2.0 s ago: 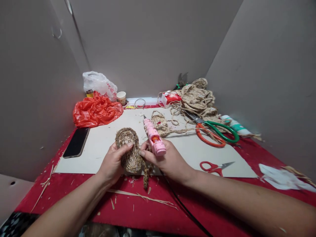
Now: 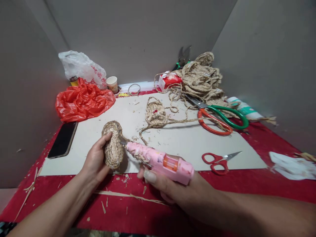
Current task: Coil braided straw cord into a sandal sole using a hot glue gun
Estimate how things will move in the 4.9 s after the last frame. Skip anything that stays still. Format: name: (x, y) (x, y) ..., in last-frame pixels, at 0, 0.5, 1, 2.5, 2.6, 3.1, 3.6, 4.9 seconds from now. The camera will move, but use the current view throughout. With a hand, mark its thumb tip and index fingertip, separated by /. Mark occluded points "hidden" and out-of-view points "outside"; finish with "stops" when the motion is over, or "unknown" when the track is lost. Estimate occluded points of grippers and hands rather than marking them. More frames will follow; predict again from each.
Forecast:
pink hot glue gun: (160, 163) (156, 160) (155, 156) (152, 159) (152, 159) (154, 161) (155, 164) (159, 173)
right hand: (140, 171)/(150, 182) (139, 165)/(148, 182) (137, 162)/(129, 157) (133, 166)/(148, 175) (133, 166)/(148, 176) (135, 166)/(146, 180) (134, 172)/(137, 181) (138, 185)/(141, 191)

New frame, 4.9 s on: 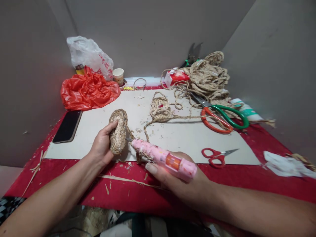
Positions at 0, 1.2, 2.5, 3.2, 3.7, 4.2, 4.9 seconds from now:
coiled straw sandal sole: (118, 132) (117, 132) (117, 132) (102, 124) (81, 129) (102, 145) (101, 130)
pink hot glue gun: (164, 159) (164, 161) (163, 171) (150, 188) (184, 147) (206, 147) (206, 147)
braided straw cord: (147, 132) (147, 132) (147, 132) (147, 132) (147, 132) (150, 165) (148, 159)
left hand: (118, 123)/(123, 122) (122, 126)/(123, 124) (121, 126)/(121, 126) (108, 117)/(106, 116) (91, 127)/(86, 117) (117, 145)/(107, 132) (113, 132)/(107, 121)
right hand: (145, 167)/(147, 174) (146, 166)/(145, 173) (145, 177)/(164, 185) (151, 190)/(157, 187) (187, 151)/(187, 143) (134, 154)/(145, 176) (124, 140)/(135, 166)

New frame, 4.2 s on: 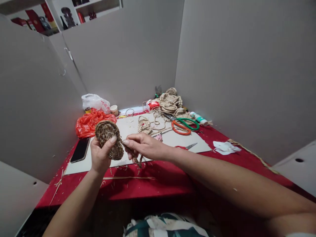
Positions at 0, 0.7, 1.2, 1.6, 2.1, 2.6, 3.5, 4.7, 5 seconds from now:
coiled straw sandal sole: (109, 140) (108, 138) (119, 140) (114, 137) (117, 139) (114, 139) (114, 137) (123, 113) (120, 142)
braided straw cord: (136, 157) (137, 157) (144, 160) (136, 157) (134, 162) (128, 161) (130, 152) (144, 142) (147, 149)
left hand: (114, 138)/(111, 135) (113, 138)/(110, 134) (124, 138)/(122, 135) (117, 133)/(115, 132) (120, 134)/(118, 131) (115, 133)/(115, 131) (113, 132)/(115, 132) (133, 164)/(128, 146) (103, 148)/(99, 137)
right hand: (121, 142)/(128, 153) (119, 143)/(126, 154) (129, 143)/(135, 155) (129, 147)/(132, 144) (132, 153)/(131, 149) (129, 153)/(128, 147) (125, 152)/(129, 148) (138, 117)/(142, 113) (136, 134)/(134, 126)

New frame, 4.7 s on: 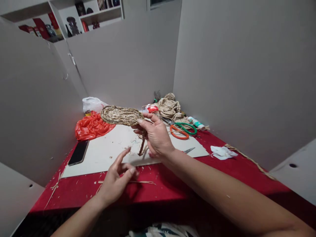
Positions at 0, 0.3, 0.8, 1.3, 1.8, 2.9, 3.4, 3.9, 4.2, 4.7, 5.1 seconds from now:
coiled straw sandal sole: (122, 116) (119, 144) (117, 170) (118, 169) (119, 169) (122, 163) (114, 159) (122, 160) (123, 161) (125, 161) (125, 163)
pink hot glue gun: (162, 154) (162, 154) hidden hidden hidden (159, 151) (173, 141) (152, 135) (149, 146) stops
braided straw cord: (142, 145) (146, 151) (136, 149) (134, 149) (130, 150) (138, 138) stops
left hand: (131, 166)/(127, 148) (102, 150)/(98, 139) (122, 153)/(122, 152) (124, 158)/(123, 156) (125, 156)/(124, 150) (123, 149)/(120, 146) (115, 145)/(111, 142) (124, 147)/(122, 144) (125, 150)/(124, 147) (128, 153)/(128, 150) (129, 155)/(128, 151)
right hand: (137, 120)/(141, 116) (135, 136)/(133, 129) (129, 155)/(128, 149) (130, 151)/(127, 152) (134, 154)/(129, 154) (166, 160)/(168, 155) (173, 142)/(172, 148) (146, 144)/(145, 148) (144, 156)/(155, 157) stops

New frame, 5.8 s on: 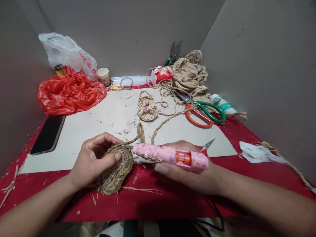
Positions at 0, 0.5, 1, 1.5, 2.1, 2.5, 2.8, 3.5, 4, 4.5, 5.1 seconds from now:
coiled straw sandal sole: (116, 169) (112, 170) (110, 169) (108, 168) (107, 168) (107, 167) (107, 167) (107, 166) (107, 166) (102, 161) (102, 173)
pink hot glue gun: (170, 156) (172, 155) (175, 156) (176, 159) (176, 162) (176, 164) (176, 165) (174, 168) (171, 173) (146, 171) (148, 196)
braided straw cord: (141, 131) (141, 131) (141, 131) (141, 131) (141, 131) (141, 131) (141, 131) (141, 131) (141, 131) (141, 131) (132, 133)
left hand: (122, 154)/(121, 147) (119, 151)/(118, 143) (116, 147)/(116, 139) (114, 145)/(113, 136) (113, 144)/(112, 135) (113, 144)/(112, 135) (113, 143)/(113, 135) (113, 143)/(113, 135) (113, 143)/(113, 135) (104, 141)/(101, 132) (107, 152)/(106, 145)
right hand: (152, 167)/(172, 172) (154, 165)/(169, 176) (156, 166)/(165, 176) (157, 169)/(168, 180) (157, 172)/(180, 177) (155, 175)/(180, 178) (154, 175)/(181, 181) (155, 179)/(183, 182) (152, 187)/(177, 188) (152, 178)/(155, 170) (127, 145)/(118, 136)

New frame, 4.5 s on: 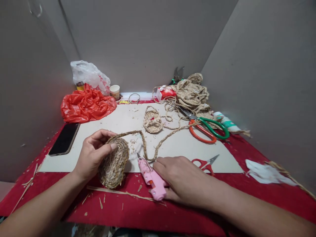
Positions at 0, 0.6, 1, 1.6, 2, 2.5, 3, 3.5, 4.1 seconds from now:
coiled straw sandal sole: (115, 163) (115, 173) (117, 174) (116, 171) (116, 167) (115, 164) (119, 161) (124, 161) (121, 162)
pink hot glue gun: (152, 179) (154, 195) stops
braided straw cord: (144, 141) (140, 141) (136, 145) (135, 147) (142, 156) (141, 154) (139, 153) (142, 148) (141, 151)
left hand: (118, 145)/(115, 138) (120, 155)/(119, 149) (122, 154)/(121, 140) (118, 150)/(118, 141) (117, 146)/(115, 137) (114, 144)/(112, 136) (113, 141)/(109, 135) (114, 138)/(118, 136) (117, 140)/(120, 138)
right hand: (157, 187)/(161, 180) (137, 149)/(130, 141) (139, 152)/(134, 151) (138, 157)/(132, 155) (138, 159)/(131, 157) (136, 157)/(131, 160) (127, 160)/(125, 149) (131, 154)/(129, 143) (130, 157)/(125, 144)

